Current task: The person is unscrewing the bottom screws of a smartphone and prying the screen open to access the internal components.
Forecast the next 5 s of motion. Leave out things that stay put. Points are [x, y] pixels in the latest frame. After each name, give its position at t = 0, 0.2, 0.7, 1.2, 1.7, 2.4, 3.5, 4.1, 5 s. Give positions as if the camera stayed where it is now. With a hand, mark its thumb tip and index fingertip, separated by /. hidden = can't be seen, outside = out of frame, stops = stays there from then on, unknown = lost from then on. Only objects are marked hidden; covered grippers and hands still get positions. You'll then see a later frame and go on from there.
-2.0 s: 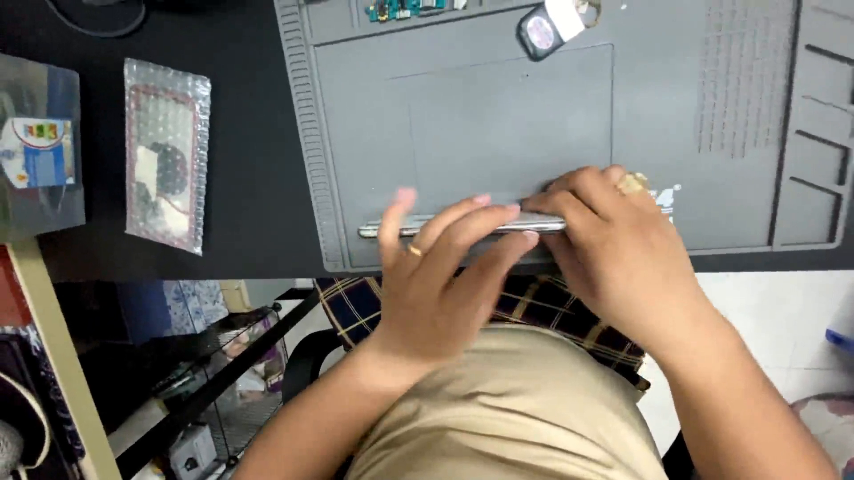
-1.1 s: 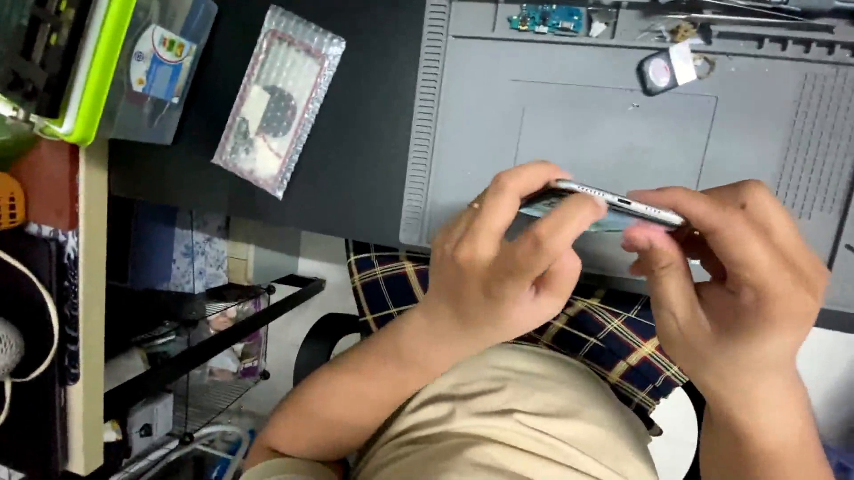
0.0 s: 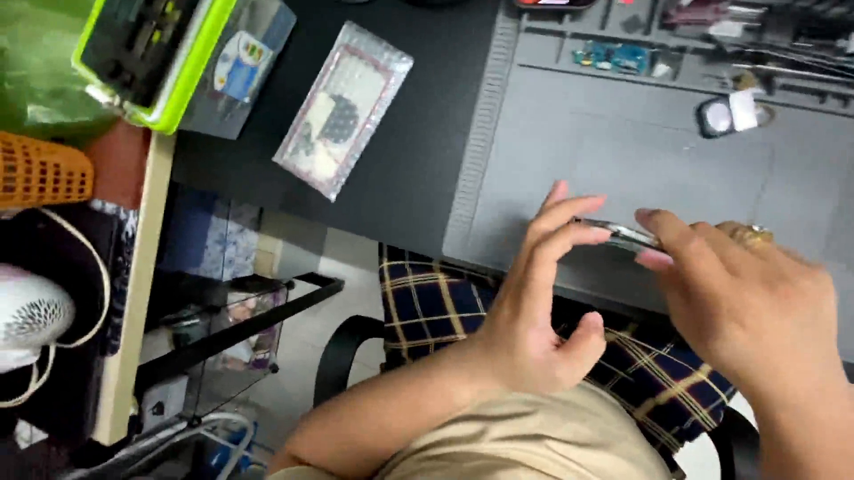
silver-edged smartphone: [624, 236] [602, 236] [605, 248] [630, 255] [635, 257] [684, 309] [577, 323] [576, 324] [569, 329]
small black pry tool with metal blade: [727, 115] [727, 115] [727, 115] [727, 115] [727, 115] [727, 115] [805, 110] hidden hidden
left hand: [587, 309]/[600, 238] [556, 284]/[566, 236] [550, 271]/[586, 247] [590, 290]/[653, 264] [659, 292]/[705, 293] [671, 319]/[629, 322] [540, 278]/[621, 339] [541, 288]/[616, 329] [542, 290]/[610, 343]
right hand: [658, 233]/[655, 219] [620, 236]/[629, 230] [675, 261]/[642, 254] [725, 263]/[684, 240] [792, 293]/[694, 230] [745, 307]/[748, 281] [797, 108]/[800, 118] [635, 273]/[625, 246] [666, 290]/[608, 259]

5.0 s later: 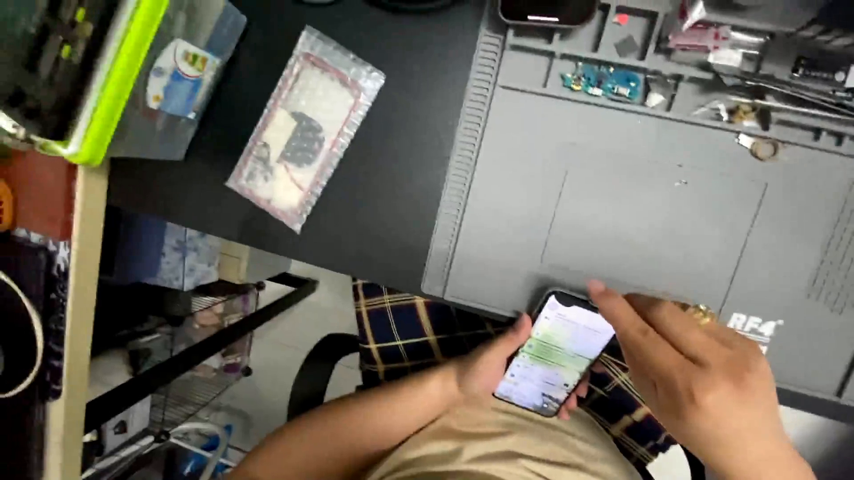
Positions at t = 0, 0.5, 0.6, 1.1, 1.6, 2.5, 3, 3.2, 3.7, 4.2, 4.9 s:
silver-edged smartphone: [554, 353] [553, 352] [553, 351] [556, 351] [561, 350] [559, 350] [561, 359] [562, 375] [546, 382] [511, 330] [567, 368]
small black pry tool with metal blade: hidden hidden hidden [601, 302] [617, 309] [609, 299] [622, 312] [665, 315] [792, 184] [769, 189] [769, 189]
left hand: [527, 312]/[595, 367] [528, 310]/[597, 360] [528, 311]/[597, 363] [530, 310]/[602, 367] [531, 309]/[604, 359] [533, 313]/[600, 361] [534, 331]/[594, 372] [527, 340]/[602, 394] [486, 343]/[601, 398] [451, 322]/[575, 310] [526, 467]/[596, 332]
right hand: [658, 323]/[599, 292] [615, 299]/[604, 295] [632, 295]/[600, 298] [604, 301]/[606, 298] [628, 298]/[647, 322] [599, 308]/[619, 297] [609, 328]/[625, 313] [653, 326]/[649, 319] [787, 207]/[807, 211] [783, 211]/outside [528, 427]/[598, 323]

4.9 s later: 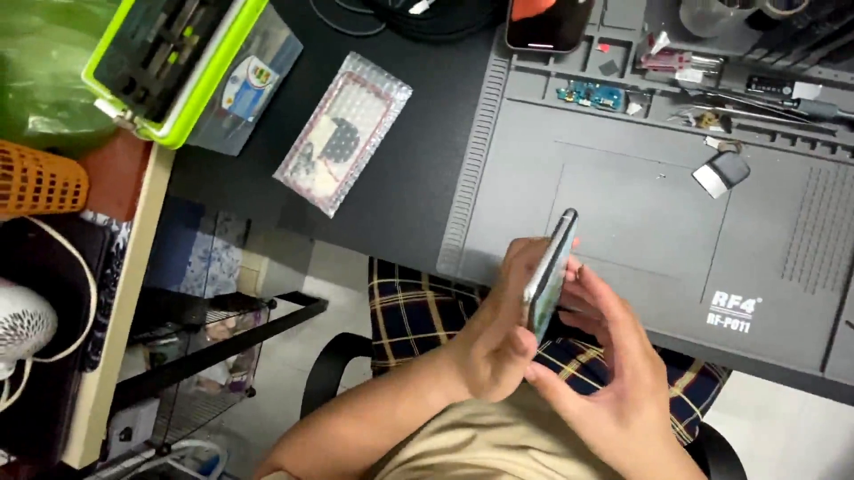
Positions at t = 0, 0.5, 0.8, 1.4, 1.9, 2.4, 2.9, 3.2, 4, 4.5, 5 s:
silver-edged smartphone: [550, 276] [553, 283] [552, 287] [545, 285] [533, 291] [558, 333] [577, 348] [576, 347] [595, 384] [588, 399] [526, 349]
left hand: [517, 336]/[575, 260] [518, 342]/[577, 270] [506, 331]/[571, 264] [505, 330]/[571, 252] [480, 292]/[585, 251] [489, 324]/[622, 309] [499, 345]/[631, 324] [493, 334]/[636, 329] [511, 368]/[641, 411] unknown
right hand: [524, 364]/[582, 272] [529, 377]/[588, 276] [527, 378]/[582, 275] [522, 380]/[579, 275] [540, 371]/[592, 283] [652, 381]/[620, 331] [703, 392]/[641, 342] [711, 403]/[641, 340] [756, 426]/[680, 374] [703, 414]/[679, 382] outside/[704, 334]

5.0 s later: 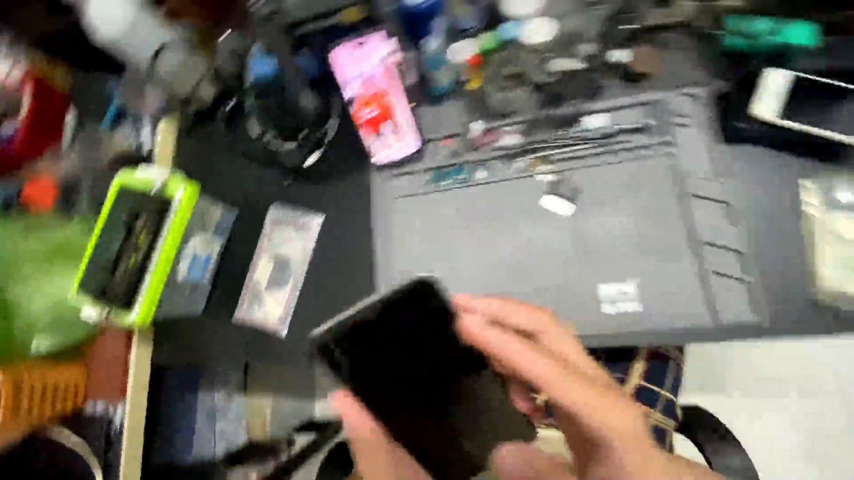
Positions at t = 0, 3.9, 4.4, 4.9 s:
silver-edged smartphone: [424, 387] [477, 280] [428, 281] [459, 272]
left hand: [450, 461]/[514, 466] [421, 250]/[512, 260] [368, 284]/[469, 253] [447, 290]/[488, 250]

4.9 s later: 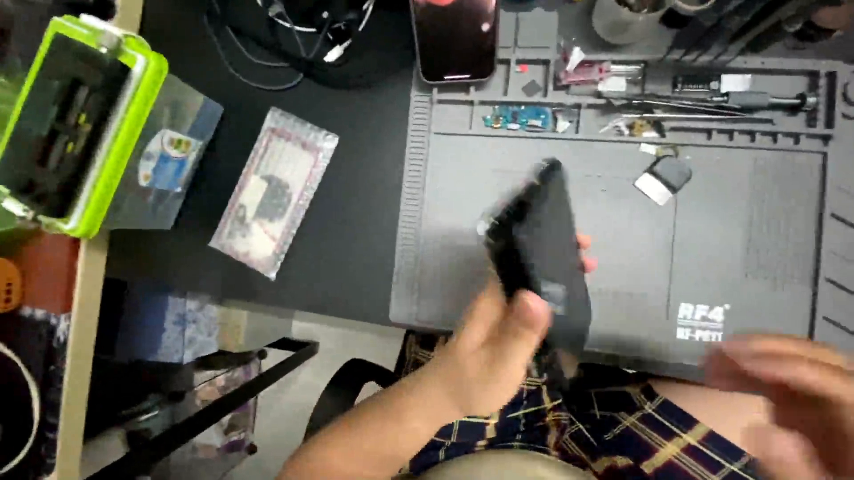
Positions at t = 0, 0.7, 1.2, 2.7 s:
silver-edged smartphone: [540, 267] [562, 280] [565, 268] [565, 275]
left hand: [534, 300]/[577, 237] [534, 285]/[578, 225] [499, 264]/[505, 315] [526, 312]/[547, 323]
right hand: [755, 425]/[741, 355] [606, 360]/[594, 280] [670, 340]/[629, 292] [677, 263]/[638, 244]

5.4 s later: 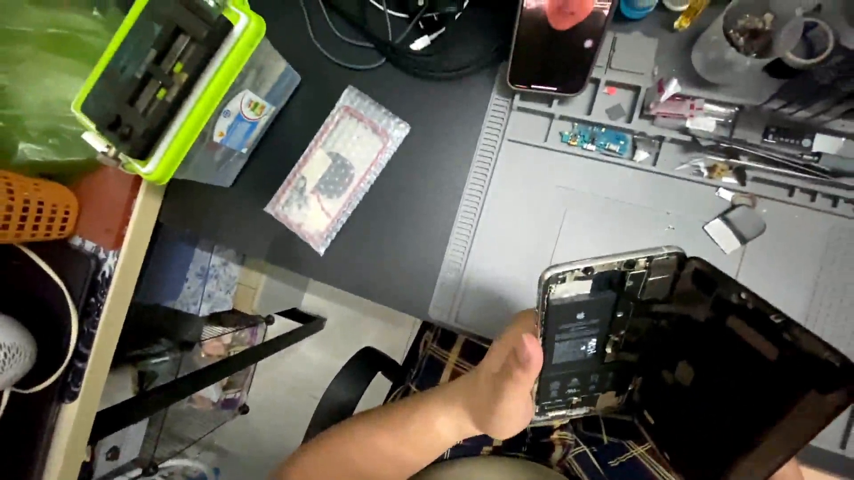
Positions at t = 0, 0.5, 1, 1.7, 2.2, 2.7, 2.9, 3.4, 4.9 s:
silver-edged smartphone: [627, 340] [627, 397] [626, 351] [601, 302] [609, 289] [607, 301] [605, 303] [606, 297] [647, 315]
left hand: [524, 339]/[624, 316] [514, 411]/[629, 350] [530, 355]/[605, 328] [594, 331]/[588, 293] [591, 338]/[575, 329] [528, 358]/[556, 337] [496, 361]/[528, 377] [675, 236]/[628, 263] [613, 353]/[702, 278]

